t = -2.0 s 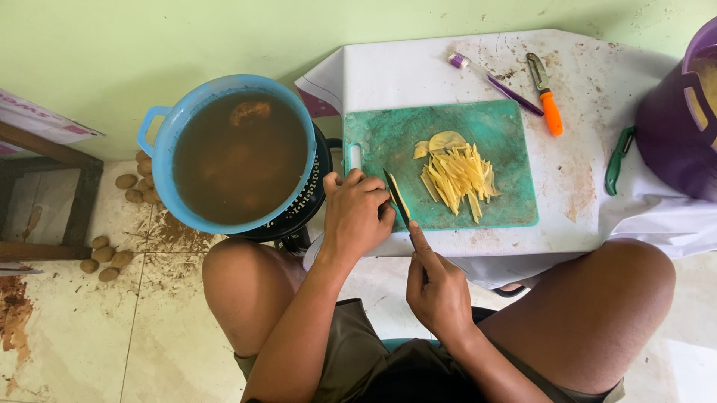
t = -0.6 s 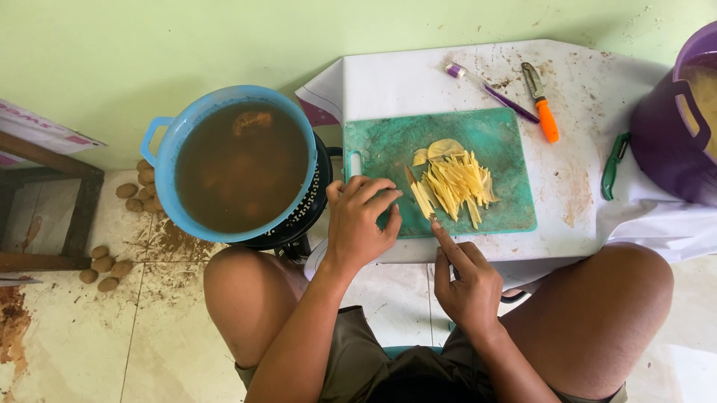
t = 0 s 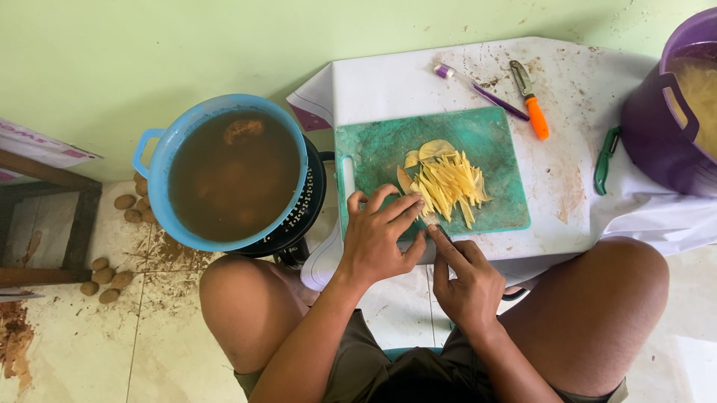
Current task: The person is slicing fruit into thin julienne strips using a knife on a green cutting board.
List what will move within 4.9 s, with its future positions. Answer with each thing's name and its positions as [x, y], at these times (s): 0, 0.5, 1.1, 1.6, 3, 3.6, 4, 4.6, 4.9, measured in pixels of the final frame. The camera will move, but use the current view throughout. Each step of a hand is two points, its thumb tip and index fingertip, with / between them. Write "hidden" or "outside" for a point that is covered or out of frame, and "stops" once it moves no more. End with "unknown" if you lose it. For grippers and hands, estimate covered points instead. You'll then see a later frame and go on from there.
black-handled kitchen knife: [426, 216] [438, 226] [424, 232] [460, 217] [501, 204] [497, 205] [461, 215] [424, 234] [418, 236]
large round yellow slice: [437, 150] [437, 150] [437, 150] [437, 150] [444, 148] [442, 146] [392, 191] [395, 205] [396, 211]
left hand: [422, 229]/[425, 204] [413, 241]/[437, 190] [378, 207]/[385, 183] [387, 189]/[388, 171] [419, 153]/[430, 130] [426, 152]/[426, 146] [383, 196]/[379, 181] [386, 219]/[384, 215] [382, 218]/[388, 211]
right hand: [448, 247]/[429, 229] [442, 246]/[441, 217] [438, 261]/[438, 234] [464, 252]/[473, 224] [506, 237]/[515, 212] [502, 237]/[511, 211] [472, 250]/[472, 221] [434, 266]/[434, 233] [431, 270]/[426, 236]

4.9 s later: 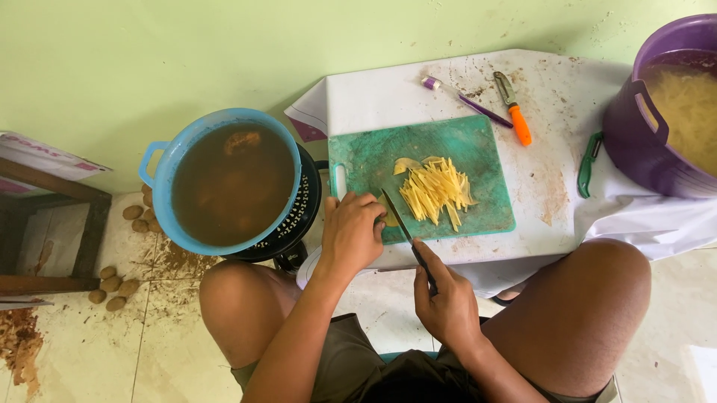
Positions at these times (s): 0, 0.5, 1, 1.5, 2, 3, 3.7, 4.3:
black-handled kitchen knife: [410, 241] [409, 243] [406, 237] [411, 243] [409, 239] [409, 238] [401, 232] [396, 225]
right hand: [423, 274]/[418, 240] [421, 276]/[416, 242] [417, 270]/[413, 236] [426, 280]/[418, 245] [423, 275]/[415, 239] [424, 271]/[414, 239] [416, 269]/[408, 232] [410, 257]/[397, 225]

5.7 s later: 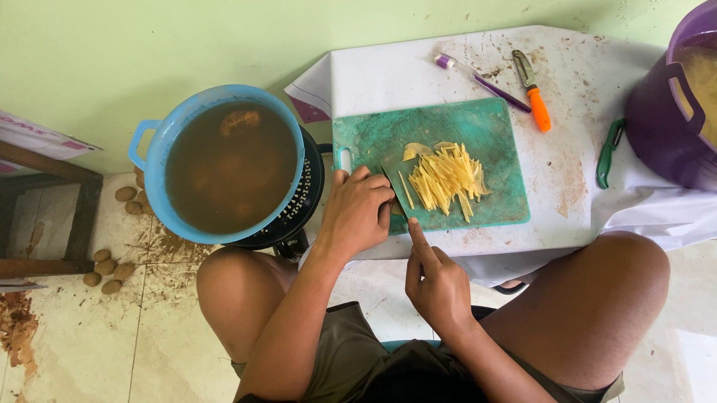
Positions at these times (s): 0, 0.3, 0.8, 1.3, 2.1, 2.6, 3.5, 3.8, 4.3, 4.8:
black-handled kitchen knife: [408, 219] [417, 230] [415, 228] [412, 228] [409, 225] [422, 227] [404, 219] [417, 229] [407, 230] [413, 229]
right hand: [422, 256]/[416, 219] [432, 266]/[426, 231] [427, 264]/[422, 227] [426, 265]/[420, 227] [421, 265]/[417, 226] [434, 263]/[430, 227] [416, 258]/[412, 219] [431, 268]/[426, 229] [420, 269]/[415, 230] [426, 268]/[421, 230]

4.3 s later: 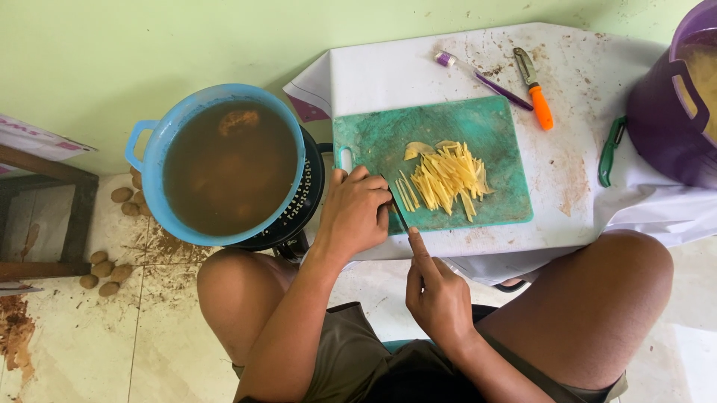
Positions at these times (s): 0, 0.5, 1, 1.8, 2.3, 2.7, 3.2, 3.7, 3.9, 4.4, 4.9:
black-handled kitchen knife: [407, 228] [412, 227] [407, 228] [422, 220] [425, 224] [426, 223] [467, 208] [479, 205] [479, 205] [475, 205] [423, 231]
thin half-round yellow slice: [416, 149] [416, 149] [416, 149] [416, 149] [416, 149] [416, 149] [416, 149] [426, 150] [429, 150] [394, 154] [379, 191]
left hand: [379, 204]/[387, 204] [381, 202]/[386, 203] [378, 205]/[385, 204] [383, 200]/[387, 196] [394, 207]/[399, 172] [381, 194]/[384, 168] [400, 168]/[407, 152] [408, 148]/[418, 146] [410, 152]/[420, 135] [374, 165]/[386, 150] [372, 206]/[370, 199]
right hand: [420, 267]/[415, 228] [426, 266]/[421, 228] [420, 268]/[415, 227] [440, 262]/[426, 228] [435, 258]/[428, 227] [440, 257]/[434, 226] [471, 248]/[479, 212] [482, 245]/[490, 210] [482, 244]/[489, 210] [478, 244]/[484, 210] [433, 260]/[430, 227]

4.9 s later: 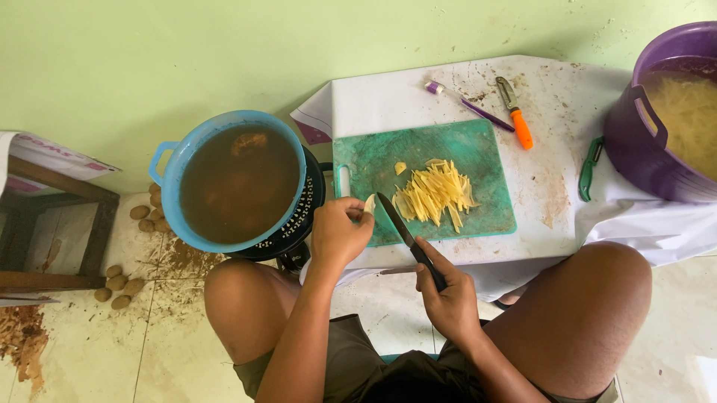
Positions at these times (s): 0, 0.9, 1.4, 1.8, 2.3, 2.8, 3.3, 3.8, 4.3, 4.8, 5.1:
black-handled kitchen knife: [412, 243] [414, 240] [398, 243] [399, 241] [401, 242] [393, 232] [406, 241] [395, 239] [405, 238] [395, 240] [392, 238]
thin half-round yellow slice: [370, 205] [379, 211] [378, 215] [379, 216] [381, 216] [378, 213] [381, 212] [380, 212] [383, 210] stops
left hand: [364, 219]/[363, 213] [373, 216]/[371, 215] stops
right hand: [421, 271]/[418, 240] [423, 271]/[422, 238] [412, 277]/[403, 243] [415, 278]/[405, 241] [415, 278]/[406, 243] [408, 269]/[399, 232] [418, 276]/[410, 242] [412, 276]/[401, 240] [418, 273]/[410, 239] [412, 278]/[402, 243] [410, 274]/[399, 238]

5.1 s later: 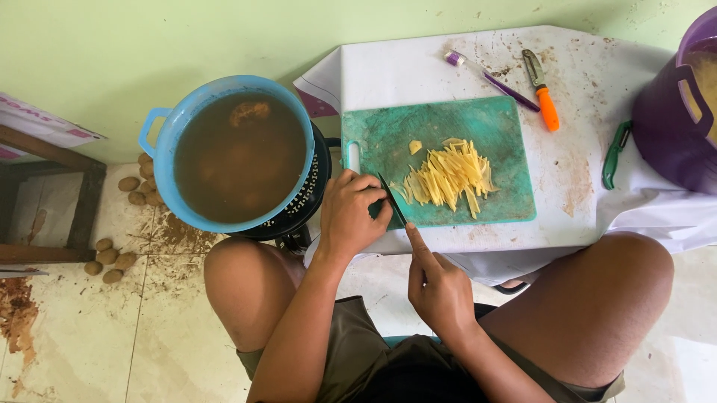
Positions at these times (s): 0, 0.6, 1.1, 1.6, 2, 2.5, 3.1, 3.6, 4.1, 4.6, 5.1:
black-handled kitchen knife: [404, 224] [438, 220] [421, 235] [470, 216] [477, 212] [472, 214] [432, 227] [436, 227] [428, 233] [419, 232] [413, 230]
thin half-round yellow slice: [399, 193] [417, 191] hidden hidden hidden hidden hidden hidden hidden hidden hidden
small yellow piece: [416, 147] [416, 147] [416, 147] [416, 147] [417, 151] hidden hidden [390, 211] [392, 201] stops
left hand: [385, 201]/[385, 198] [385, 202]/[387, 200] [359, 190]/[367, 180] [370, 190]/[376, 182] [408, 157]/[404, 155] [396, 152]/[395, 158] [383, 204]/[387, 204] [383, 206]/[386, 208] [380, 205]/[393, 194] [386, 204]/[389, 202] [390, 205]/[390, 202]
right hand: [422, 262]/[411, 224] [451, 256]/[446, 223] [437, 263]/[426, 239] [476, 250]/[482, 215] [482, 246]/[489, 212] [478, 249]/[483, 214] [442, 256]/[438, 227] [447, 256]/[444, 225] [438, 262]/[435, 231] [429, 268]/[425, 232] [423, 269]/[419, 231]

